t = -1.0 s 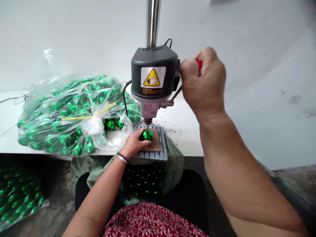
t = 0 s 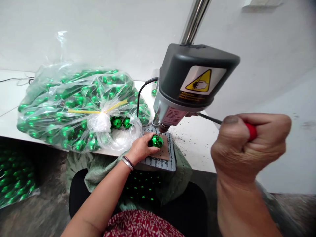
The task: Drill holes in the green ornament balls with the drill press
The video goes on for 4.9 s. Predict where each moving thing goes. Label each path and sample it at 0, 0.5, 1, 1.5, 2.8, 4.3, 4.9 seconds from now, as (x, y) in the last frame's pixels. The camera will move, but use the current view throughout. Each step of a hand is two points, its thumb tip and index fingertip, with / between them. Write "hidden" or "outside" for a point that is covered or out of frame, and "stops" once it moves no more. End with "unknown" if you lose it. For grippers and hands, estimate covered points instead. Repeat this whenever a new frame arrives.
drill press lever with red knob: (249, 131) (228, 147) (226, 149) (261, 93) (257, 93) (258, 97) (237, 138)
shiny green ornament ball: (157, 142) (156, 141) (156, 142) (150, 170) hidden hidden hidden
shiny green ornament ball: (127, 122) (127, 122) (127, 122) (127, 122) (129, 130) (155, 141) (155, 141)
left hand: (157, 150)/(157, 135) (158, 150)/(157, 135) (158, 149)/(157, 135) (135, 146)/(142, 140) (131, 129)/(128, 124) (157, 148)/(156, 135) (158, 149)/(156, 135)
right hand: (229, 118)/(233, 128) (213, 136)/(215, 140) (213, 136)/(213, 141) (236, 80)/(234, 93) (233, 80)/(236, 89) (238, 79)/(238, 93) (223, 124)/(223, 130)

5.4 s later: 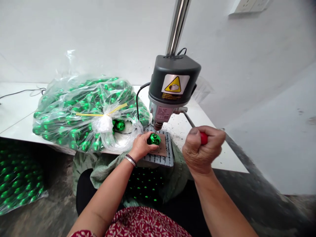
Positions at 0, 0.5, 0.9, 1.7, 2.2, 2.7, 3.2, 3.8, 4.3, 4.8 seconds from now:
drill press lever with red knob: (203, 138) (223, 92) (224, 93) (223, 93) (221, 92) (220, 92) (223, 94) (222, 97) (215, 121) (207, 133)
shiny green ornament ball: (155, 140) (153, 143) (151, 190) hidden hidden hidden hidden hidden hidden hidden
shiny green ornament ball: (120, 125) (120, 125) (123, 129) (133, 143) (146, 143) (150, 140) (153, 141) stops
left hand: (157, 147)/(156, 136) (153, 151)/(155, 137) (123, 133)/(127, 127) (132, 147)/(132, 133) (149, 149)/(145, 136) (152, 146)/(152, 134) (156, 145)/(155, 134) stops
right hand: (192, 131)/(194, 131) (204, 85)/(207, 94) (206, 85)/(208, 92) (208, 79)/(208, 93) (208, 80)/(204, 91) (206, 81)/(205, 90) (204, 83)/(210, 93) (206, 87)/(211, 98) (202, 110)/(206, 117) (196, 124)/(198, 126)

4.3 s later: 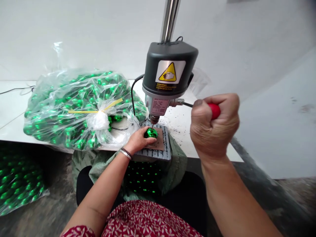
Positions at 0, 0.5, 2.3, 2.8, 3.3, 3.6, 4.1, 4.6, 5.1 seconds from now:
drill press lever with red knob: (213, 111) (205, 124) (223, 79) (222, 72) (221, 69) (221, 70) (222, 70) (222, 77) (220, 97)
shiny green ornament ball: hidden hidden hidden (135, 140) (142, 139) (145, 135) (149, 133) stops
right hand: (199, 100)/(203, 107) (193, 115)/(195, 118) (201, 70)/(206, 80) (203, 65)/(208, 77) (202, 62)/(211, 74) (204, 61)/(211, 73) (201, 62)/(214, 72) (206, 63)/(207, 79) (204, 87)/(206, 95)

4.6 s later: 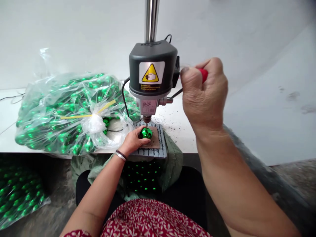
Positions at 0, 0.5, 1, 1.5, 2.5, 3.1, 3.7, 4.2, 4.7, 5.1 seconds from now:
drill press lever with red knob: (202, 75) (202, 94) (196, 110) (191, 122) (202, 75) (200, 75) (202, 75) stops
clear plastic bag of green balls: (75, 115) (75, 115) (75, 115) (75, 115) (75, 115) (74, 113) (74, 114) (71, 100) (73, 107) (75, 114)
shiny green ornament ball: (146, 134) (147, 134) (147, 133) (146, 133) (142, 186) hidden hidden hidden hidden hidden
left hand: (149, 141)/(147, 127) (149, 141)/(147, 127) (149, 141)/(147, 128) (150, 141)/(148, 129) (117, 136)/(123, 130) (98, 123)/(98, 118) (107, 127)/(112, 124) (92, 103)/(84, 87) unknown
right hand: (186, 63)/(190, 78) (187, 86)/(189, 93) (184, 103)/(186, 108) (179, 116)/(180, 118) (184, 72)/(188, 77) (182, 68)/(188, 78) (182, 69)/(189, 78) (186, 67)/(188, 78) (187, 62)/(188, 79) (187, 61)/(189, 79)

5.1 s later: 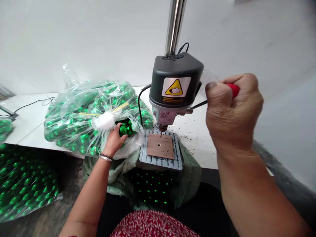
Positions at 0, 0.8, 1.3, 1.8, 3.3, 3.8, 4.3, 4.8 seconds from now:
drill press lever with red knob: (233, 90) (227, 72) (224, 68) (225, 68) (231, 75) (230, 74) (230, 75) (233, 82)
shiny green ornament ball: (123, 130) (160, 145) (169, 143) (168, 143) (156, 141) (158, 142) (162, 143) (162, 144)
left hand: (126, 136)/(122, 125) (155, 148)/(151, 139) (158, 146)/(156, 137) (161, 149)/(159, 136) (158, 144)/(157, 134) (159, 143)/(156, 133) (162, 147)/(160, 134) (163, 150)/(161, 135)
right hand: (215, 75)/(216, 91) (210, 65)/(217, 79) (209, 60)/(219, 73) (208, 61)/(219, 74) (210, 70)/(221, 81) (208, 69)/(222, 80) (209, 68)/(223, 79) (213, 76)/(222, 87)

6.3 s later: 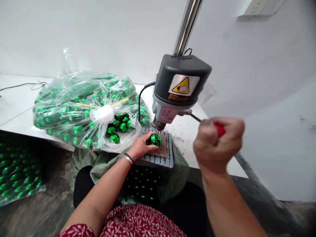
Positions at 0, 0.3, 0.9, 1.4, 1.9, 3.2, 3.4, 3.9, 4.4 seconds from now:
drill press lever with red knob: (219, 130) (232, 91) (233, 91) (231, 92) (230, 95) (228, 96) (230, 92) (229, 73) (230, 74)
shiny green ornament ball: (155, 140) (153, 148) hidden hidden hidden hidden hidden hidden hidden
shiny green ornament ball: (123, 127) (123, 127) (126, 123) (146, 139) (150, 135) (150, 137) (152, 138) (154, 139) (151, 135)
left hand: (157, 147)/(156, 134) (150, 157)/(156, 141) (133, 128)/(132, 119) (146, 139)/(147, 132) (154, 140)/(151, 130) (152, 143)/(151, 130) (152, 143)/(154, 131) (155, 145)/(157, 134) (155, 138)/(153, 130)
right hand: (205, 117)/(207, 122) (212, 85)/(217, 91) (214, 86)/(218, 92) (214, 85)/(218, 93) (219, 85)/(211, 93) (215, 89)/(222, 96) (214, 85)/(223, 93) (214, 66)/(227, 79) (213, 68)/(227, 79)

